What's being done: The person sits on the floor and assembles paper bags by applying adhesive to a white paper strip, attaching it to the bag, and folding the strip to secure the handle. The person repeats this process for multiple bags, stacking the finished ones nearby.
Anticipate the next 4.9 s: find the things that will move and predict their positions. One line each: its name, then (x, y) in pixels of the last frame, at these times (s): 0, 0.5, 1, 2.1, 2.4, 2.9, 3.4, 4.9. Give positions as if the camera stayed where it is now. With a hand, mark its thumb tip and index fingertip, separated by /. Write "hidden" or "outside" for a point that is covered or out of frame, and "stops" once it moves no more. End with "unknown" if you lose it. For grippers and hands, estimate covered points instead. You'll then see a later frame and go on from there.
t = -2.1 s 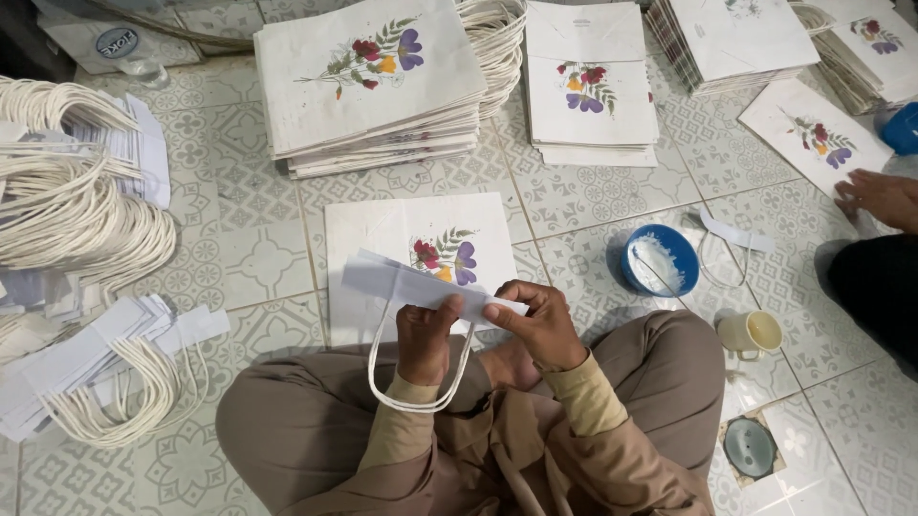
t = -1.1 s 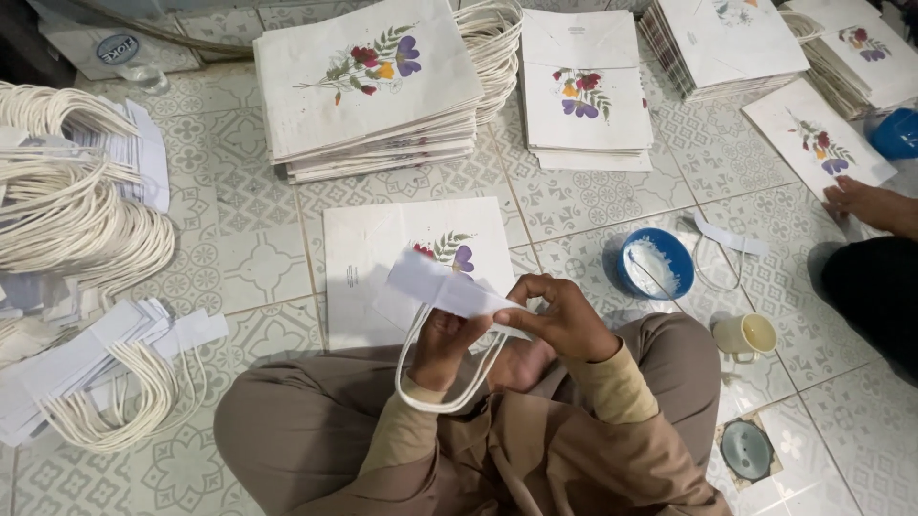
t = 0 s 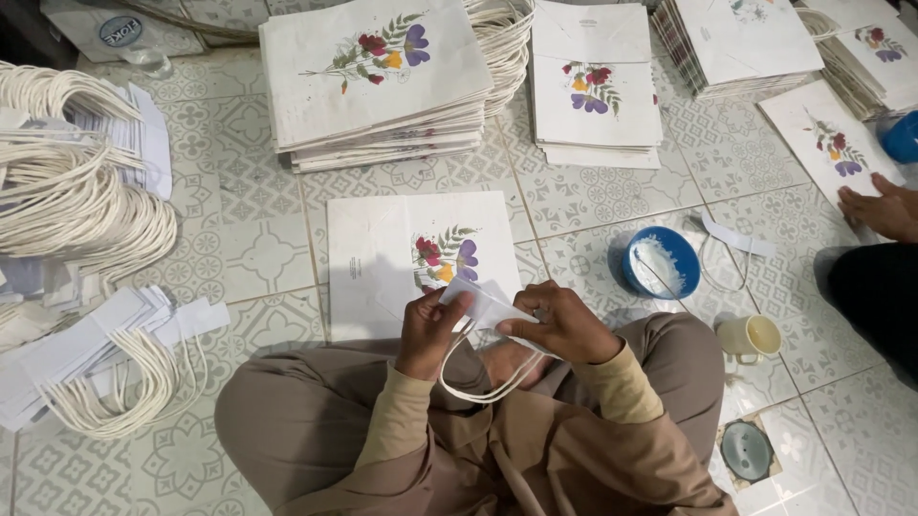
white cord handle with paper strip: (485, 310) (487, 309) (473, 303) (459, 275) (427, 246) (385, 235) (365, 239) (466, 254)
white cord handle with paper strip: (493, 315) (495, 315) (479, 305) (463, 275) (480, 242) (547, 233) (545, 255) (555, 219)
left hand: (472, 299)/(472, 303) (478, 299)/(471, 304) (461, 302)/(457, 297) (458, 283)/(459, 280) (427, 277)/(432, 272) (353, 284)/(360, 282) (341, 294)/(345, 288) (429, 289)/(435, 274)
right hand: (498, 327)/(532, 333) (491, 324)/(511, 330) (496, 321)/(514, 320) (467, 312)/(471, 298) (502, 295)/(501, 283) (581, 281)/(577, 275) (589, 292)/(583, 284) (666, 293)/(671, 292)

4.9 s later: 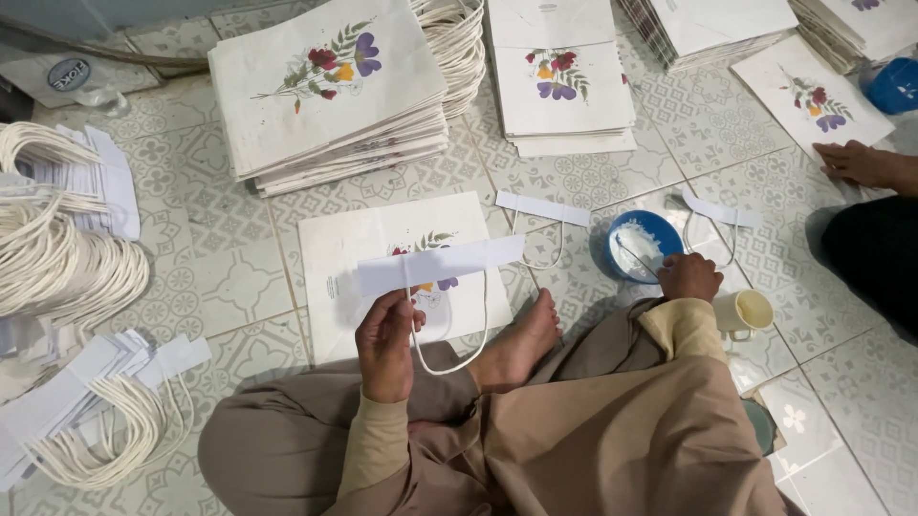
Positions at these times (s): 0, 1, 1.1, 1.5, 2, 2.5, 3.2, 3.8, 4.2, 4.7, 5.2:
white paper bag with flower print: (402, 287) (402, 287) (401, 276) (371, 260) (373, 252) (375, 248) (381, 246) (380, 247) (377, 251) (372, 254) (367, 258)
white cord handle with paper strip: (440, 264) (535, 222) (563, 198) (560, 186) (484, 271) (451, 265) (458, 258) (459, 259) (459, 261) (463, 261) (478, 247)
left hand: (406, 305)/(411, 288) (460, 290)/(462, 279) (483, 291)/(464, 271) (457, 306)/(429, 268) (427, 292)/(426, 295) (432, 293)/(434, 294) (436, 290)/(437, 294) (439, 291)/(440, 292) (438, 292)/(441, 293) (439, 296)/(442, 282) (448, 302)/(447, 271)
right hand: (662, 270)/(666, 268) (549, 269)/(534, 274) (563, 244)/(551, 247) (548, 245)/(548, 251) (511, 289)/(524, 293) (469, 287)/(473, 287) (467, 299)/(462, 297) (468, 301)/(461, 299) (468, 301)/(462, 300) (468, 298)/(465, 301) (464, 296)/(454, 297)

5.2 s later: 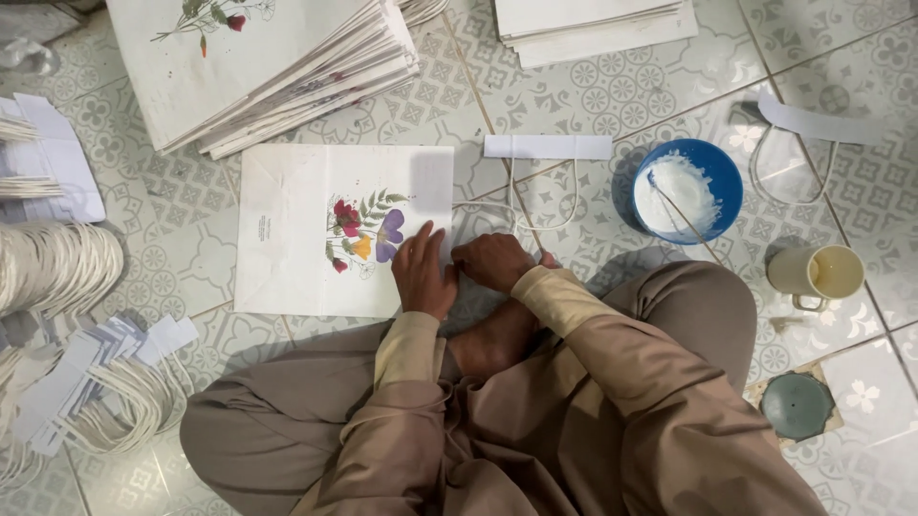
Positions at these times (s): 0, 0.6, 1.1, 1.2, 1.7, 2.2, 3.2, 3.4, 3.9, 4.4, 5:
white paper bag with flower print: (346, 231) (346, 229) (340, 229) (339, 229) (336, 230) (307, 252) (330, 254) (340, 251) stops
white cord handle with paper strip: (473, 208) (467, 204) (471, 238) stops
thin glue brush: (681, 215) (681, 215) (681, 215) (681, 215) (681, 215) (681, 215) (681, 215) (681, 215) (678, 209) (675, 203) (695, 198)
left hand: (449, 266)/(445, 233) (442, 233)/(445, 196) (452, 230)/(447, 197) (450, 229)/(447, 196) (448, 230)/(441, 196) (408, 261)/(383, 236) (444, 229)/(436, 197) (451, 226)/(441, 192) (454, 229)/(441, 200) (465, 225)/(446, 195) (480, 202)/(475, 171)
right hand: (466, 260)/(458, 259) (471, 259)/(466, 258) (464, 206)/(459, 199) (452, 183)/(444, 166) (429, 174)/(433, 145) (382, 177)/(381, 162) (534, 209)/(533, 202) (518, 199)/(528, 199) (628, 184)/(630, 184) (693, 220)/(695, 215) (706, 213)/(706, 208)

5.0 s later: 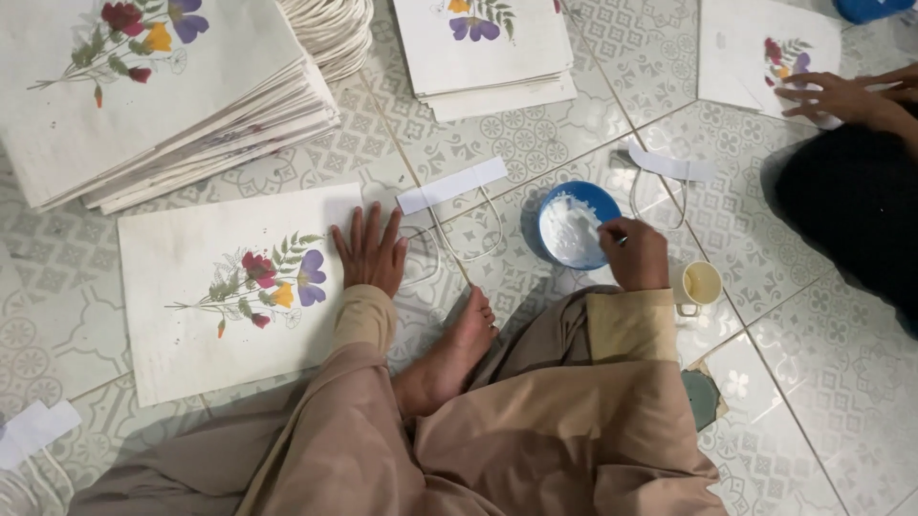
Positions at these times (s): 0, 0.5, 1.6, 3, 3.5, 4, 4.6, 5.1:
white paper bag with flower print: (247, 292) (247, 292) (247, 292) (247, 292) (244, 298) (240, 293) (233, 287) (223, 302)
white cord handle with paper strip: (452, 186) (452, 186) (452, 186) (452, 186) (444, 187) (455, 206) (416, 210) (497, 167)
thin glue brush: (588, 225) (439, 197) (426, 207) (587, 213) (590, 256) stops
left hand: (405, 241)/(398, 212) (411, 240)/(406, 216) (408, 239)/(407, 215) (396, 237)/(388, 207) (381, 308)/(375, 292) (358, 302)/(361, 302) (356, 297)/(336, 271) (302, 316)/(298, 290)
right hand: (598, 237)/(596, 233) (469, 211)/(465, 206) (446, 222)/(443, 219) (597, 221)/(600, 215) (439, 243)/(444, 237) (456, 270)/(458, 274) (442, 301)/(450, 300) (544, 219)/(543, 210)

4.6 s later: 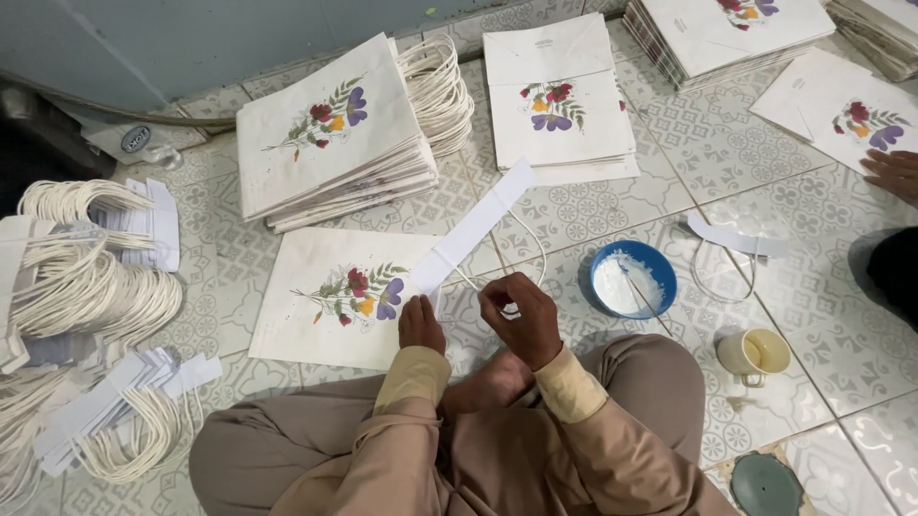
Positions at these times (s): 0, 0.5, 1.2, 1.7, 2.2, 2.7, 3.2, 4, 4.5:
white cord handle with paper strip: (472, 229) (546, 210) (438, 318) (431, 300) (431, 304) (439, 317) (452, 330) (453, 327) (471, 305)
left hand: (435, 322)/(423, 296) (390, 325)/(391, 304) (386, 319)/(389, 300) (388, 320)/(391, 302) (400, 329)/(403, 308) (409, 334)/(410, 313) stops
right hand: (479, 295)/(484, 294) (575, 246)/(575, 239) (478, 279)/(480, 282) (459, 278)/(461, 281) (458, 287)/(459, 287) (459, 290)/(462, 290) (462, 287)/(463, 288) (458, 287)/(461, 284) (445, 336)/(441, 337)

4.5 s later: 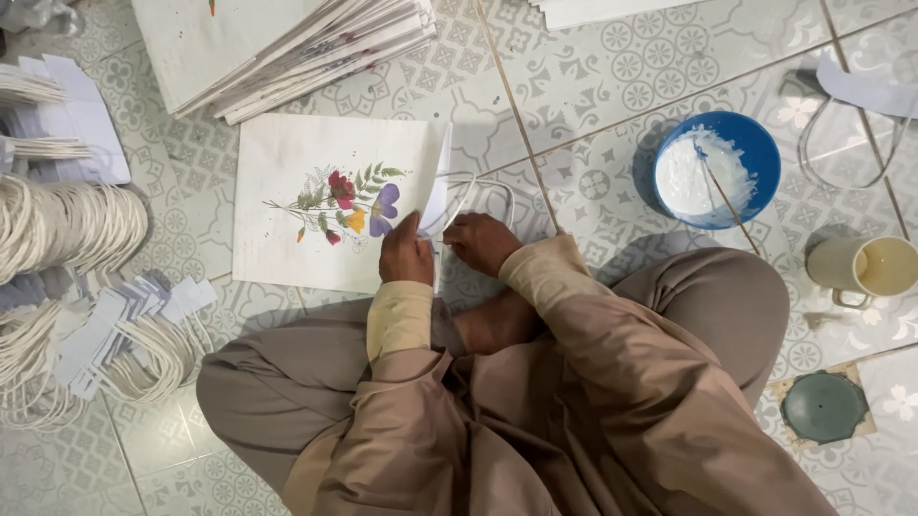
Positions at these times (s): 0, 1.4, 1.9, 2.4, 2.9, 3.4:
white cord handle with paper strip: (456, 201) (456, 201) (465, 199) (462, 199) (471, 205) (479, 197)
left hand: (419, 241)/(417, 216) (446, 239)/(424, 223) (443, 201)/(447, 171) (449, 204)/(447, 168) (453, 203)/(444, 167) (467, 222)/(435, 180)
right hand: (456, 241)/(452, 242) (520, 192)/(513, 197) (515, 188)/(515, 181) (512, 192)/(513, 181) (512, 191)/(514, 179) (500, 169)/(503, 152)

